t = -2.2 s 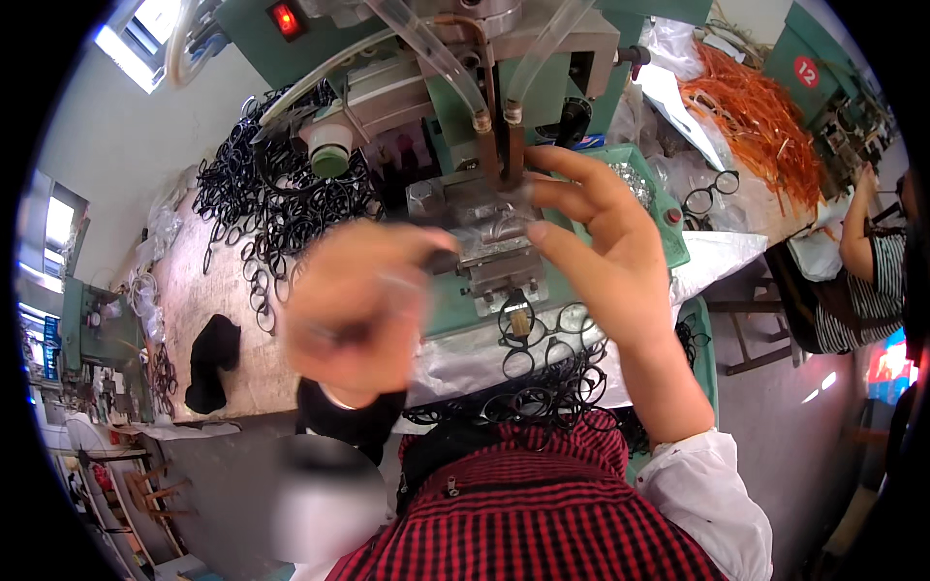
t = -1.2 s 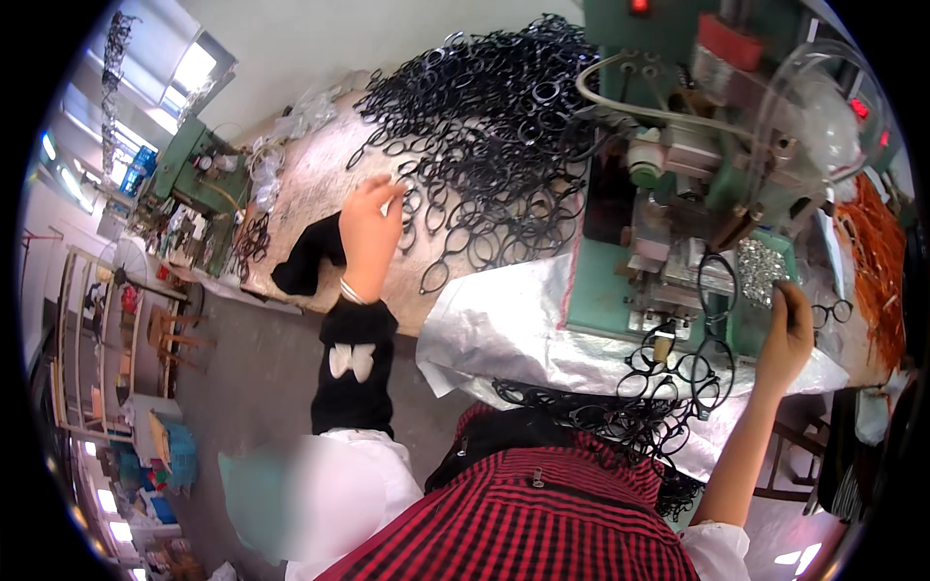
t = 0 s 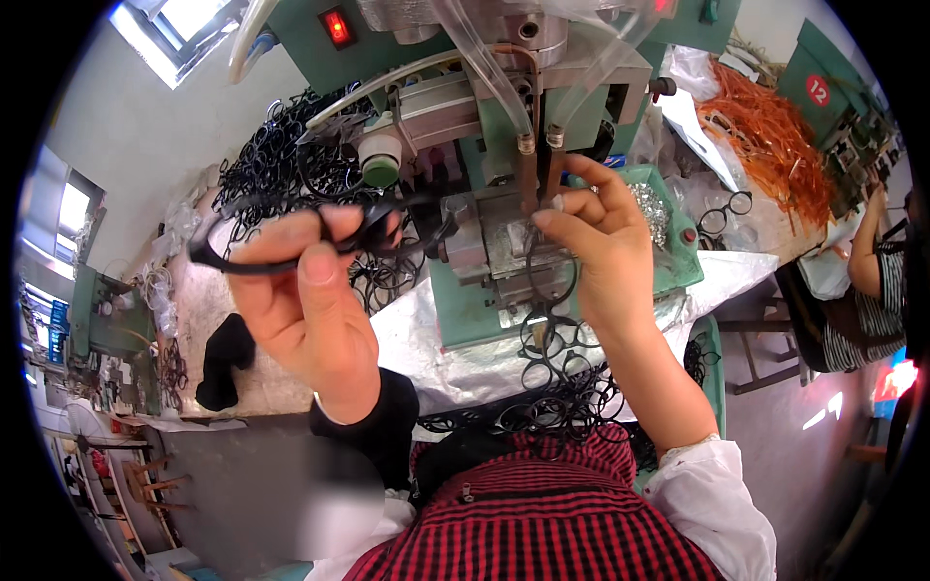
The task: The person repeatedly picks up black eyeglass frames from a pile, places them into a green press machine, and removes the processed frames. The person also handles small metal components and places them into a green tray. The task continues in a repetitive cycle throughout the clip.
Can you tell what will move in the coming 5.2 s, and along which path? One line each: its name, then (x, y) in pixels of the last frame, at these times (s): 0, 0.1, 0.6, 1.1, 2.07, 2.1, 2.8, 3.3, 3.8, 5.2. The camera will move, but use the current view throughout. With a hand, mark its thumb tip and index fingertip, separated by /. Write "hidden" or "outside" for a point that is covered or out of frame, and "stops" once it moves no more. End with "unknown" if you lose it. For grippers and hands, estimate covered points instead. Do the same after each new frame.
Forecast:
black eyeglass frame: (334, 232) (359, 160) (563, 299) (554, 304) (554, 304) (554, 304) hidden hidden hidden hidden
black eyeglass frame: hidden hidden hidden hidden (354, 279) (362, 286) (553, 301) (557, 304) (549, 304) (549, 304)
left hand: (316, 236)/(308, 215) (326, 197)/(317, 173) (547, 319)/(559, 322) (283, 366)/(273, 364) (358, 274)/(354, 272) (362, 278)/(358, 276) (522, 318)/(538, 317) (525, 337)/(531, 316) (308, 193)/(258, 176) (262, 236)/(278, 206)
right hand: (546, 217)/(561, 166) (541, 218)/(557, 164) (655, 248)/(659, 229) (658, 241)/(658, 232) (553, 215)/(562, 178) (552, 215)/(565, 176) (626, 208)/(637, 165) (646, 248)/(651, 245) (632, 229)/(630, 217) (559, 238)/(573, 179)

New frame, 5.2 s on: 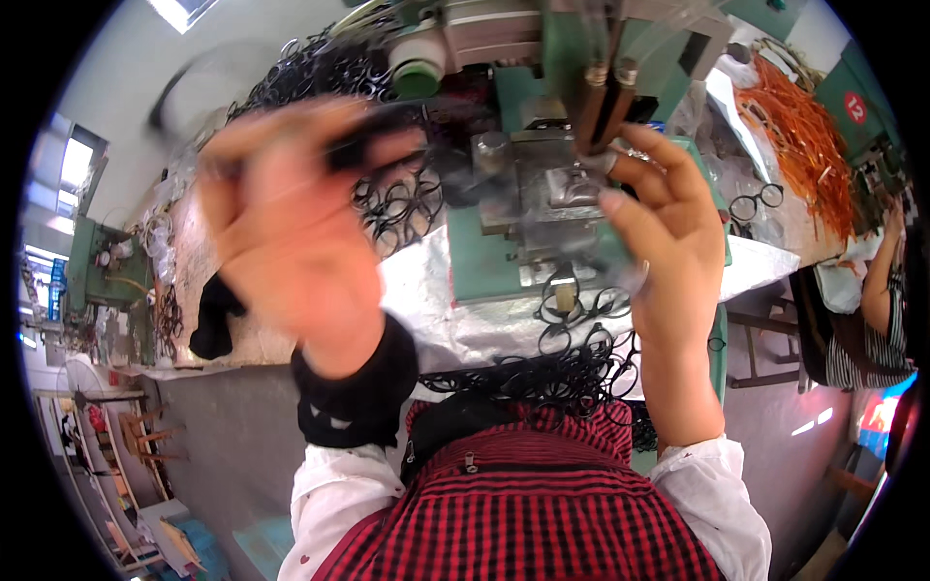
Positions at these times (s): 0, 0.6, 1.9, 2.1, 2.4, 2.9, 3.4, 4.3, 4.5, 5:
black eyeglass frame: (320, 123) (267, 205) (612, 265) (612, 265) (612, 265) (612, 265) hidden hidden hidden hidden
black eyeglass frame: hidden hidden hidden hidden hidden hidden (346, 156) (611, 262) stops
left hand: (256, 159)/(280, 123) (262, 198)/(264, 200) (548, 405)/(558, 398) (565, 402)/(563, 396) (355, 166)/(350, 174) (365, 177)/(366, 175) (328, 159)/(325, 124) (582, 307)/(592, 293) (468, 241)/(412, 198) (305, 157)/(291, 143)
right hand: (605, 195)/(624, 134) (674, 212)/(679, 208) (681, 246)/(680, 234) (672, 221)/(671, 208) (680, 209)/(680, 195) (677, 215)/(679, 201) (589, 168)/(615, 113) (669, 196)/(676, 191) (671, 199)/(676, 196) (661, 188)/(666, 180)

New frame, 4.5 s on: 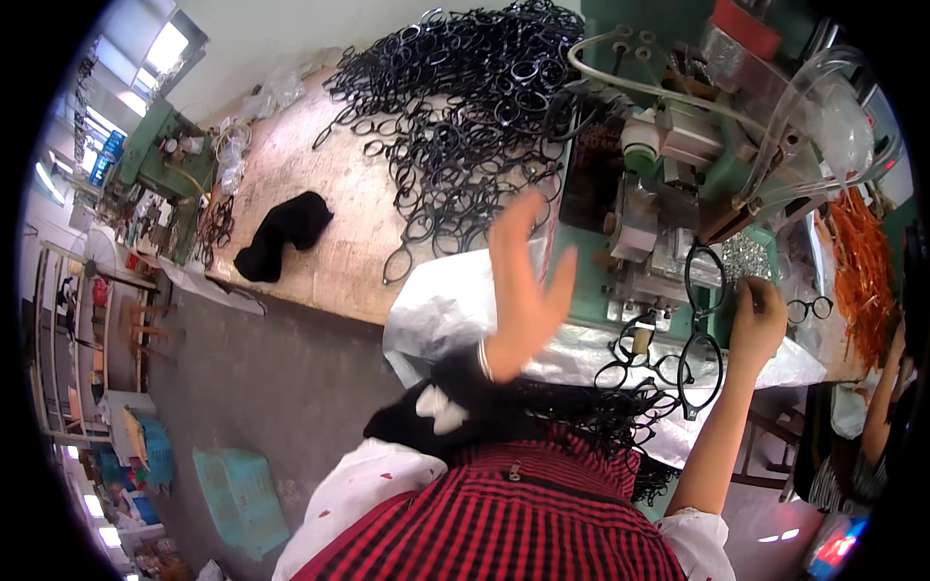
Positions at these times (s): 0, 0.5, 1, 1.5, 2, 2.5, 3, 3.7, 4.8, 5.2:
black eyeglass frame: hidden hidden hidden hidden (443, 175) (676, 130) (705, 321) (700, 323) (700, 323) hidden
black eyeglass frame: hidden hidden hidden hidden hidden hidden hidden hidden (503, 169) (663, 117)
left hand: (582, 260)/(551, 204) (459, 122)/(450, 103) (454, 160)/(457, 150) (453, 185)/(452, 170) (438, 172)/(432, 169) (664, 158)/(661, 121) (681, 342)/(686, 342) (440, 153)/(448, 137) (492, 167)/(489, 154) (650, 97)/(648, 56)
right hand: (746, 285)/(750, 284) (741, 273)/(747, 267) (756, 297)/(758, 299) (760, 315)/(764, 305) (708, 243)/(734, 208) (718, 252)/(738, 200) (745, 271)/(752, 268) (757, 265)/(758, 259) (714, 240)/(732, 208) (717, 244)/(737, 206)

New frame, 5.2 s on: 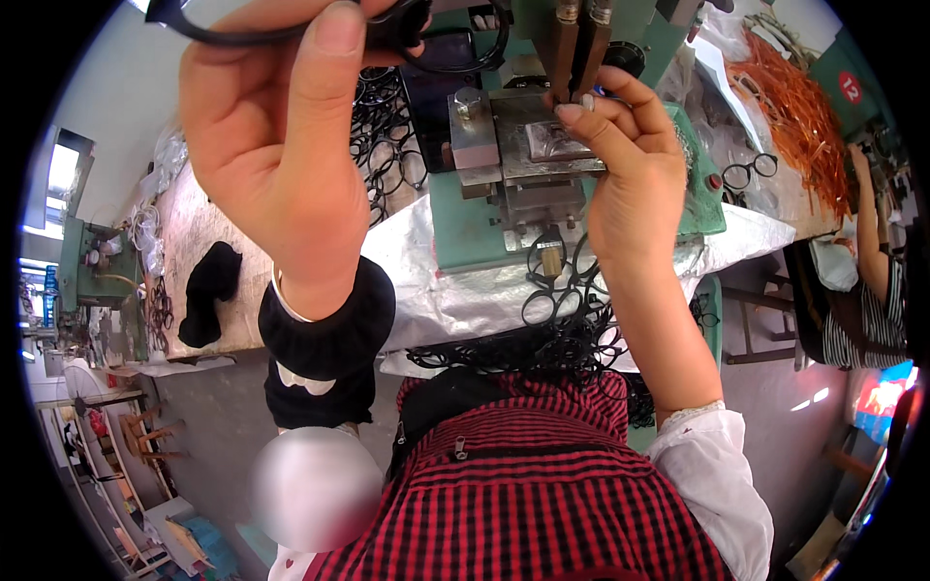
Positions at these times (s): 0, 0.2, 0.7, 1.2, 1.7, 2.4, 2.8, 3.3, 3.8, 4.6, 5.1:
black eyeglass frame: (363, 22) (475, 190) (574, 224) (565, 218) (565, 218) (565, 218) hidden hidden hidden hidden hidden
black eyeglass frame: hidden hidden hidden hidden hidden hidden (348, 201) (592, 219) stops
black eyeglass frame: hidden hidden hidden hidden hidden hidden hidden hidden hidden (389, 258) (401, 233)
left hand: (289, 24)/outside (476, 199)/(481, 179) (577, 259)/(587, 245) (359, 209)/(330, 211) (345, 191)/(332, 197) (344, 202)/(356, 185) (331, 221)/(345, 212) (570, 264)/(583, 258) (477, 248)/(479, 229) (372, 249)/(360, 252) (381, 243)/(387, 232)
right hand: (571, 122)/(586, 73) (598, 180)/(611, 73) (662, 188)/(674, 170) (656, 151)/(661, 150) (661, 163)/(661, 152) (584, 120)/(601, 77) (613, 161)/(625, 96) (665, 156)/(670, 153) (662, 150)/(668, 143) (679, 165)/(679, 152) (609, 117)/(617, 80)

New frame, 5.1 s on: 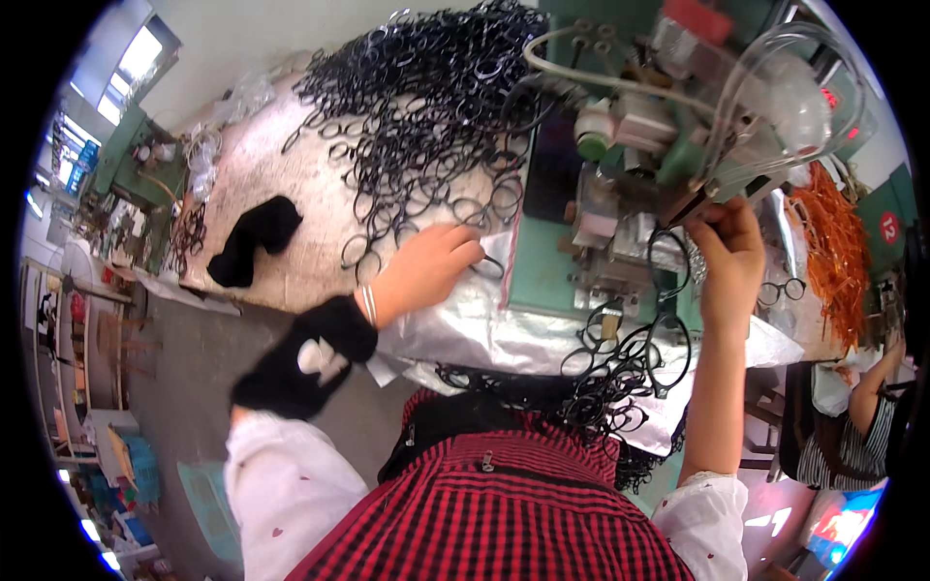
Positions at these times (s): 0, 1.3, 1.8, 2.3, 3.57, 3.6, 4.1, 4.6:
black eyeglass frame: (472, 259) (650, 305) (667, 308) (667, 308) hidden hidden hidden hidden
black eyeglass frame: hidden hidden hidden hidden (446, 217) (446, 212) (666, 298) (665, 308)
left hand: (460, 263)/(470, 255) (648, 322)/(661, 326) (546, 346)/(556, 328) (413, 196)/(420, 191) (447, 210)/(458, 197) (446, 203)/(455, 190) (641, 317)/(650, 318) (495, 220)/(487, 208)
right hand: (695, 226)/(709, 198) (740, 296)/(754, 263) (716, 296)/(716, 297) (714, 284)/(717, 275) (686, 275)/(705, 228) (698, 284)/(715, 247) (719, 263)/(724, 264) (726, 284)/(729, 274)

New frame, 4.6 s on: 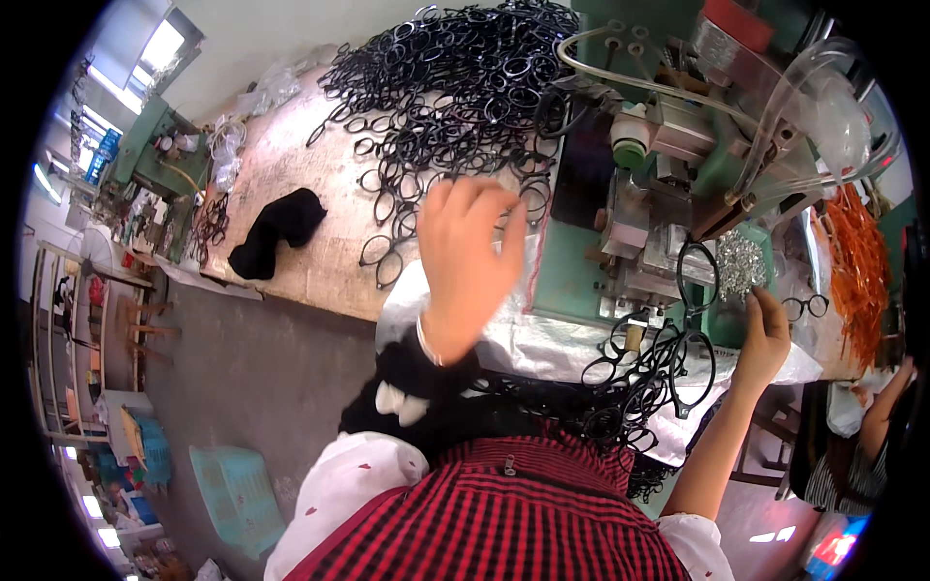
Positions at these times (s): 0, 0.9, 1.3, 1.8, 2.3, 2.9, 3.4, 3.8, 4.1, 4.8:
black eyeglass frame: hidden (467, 201) (499, 217) (689, 281) (690, 319) (693, 321) (693, 321) (693, 321) hidden hidden
black eyeglass frame: hidden hidden hidden hidden hidden hidden (465, 226) (451, 200) (561, 92) (667, 316)
left hand: (523, 221)/(515, 209) (475, 195)/(474, 180) (488, 199)/(489, 196) (661, 281)/(679, 268) (663, 344)/(678, 342) (491, 122)/(448, 80) (497, 217)/(486, 216) (465, 188)/(466, 188) (602, 93)/(594, 65) (661, 339)/(672, 343)
right hand: (752, 297)/(755, 288) (735, 296)/(745, 282) (701, 239)/(728, 205) (721, 260)/(744, 207) (729, 308)/(735, 304) (740, 288)/(742, 281) (744, 303)/(749, 294) (705, 240)/(727, 208) (707, 234)/(725, 196) (731, 288)/(741, 280)

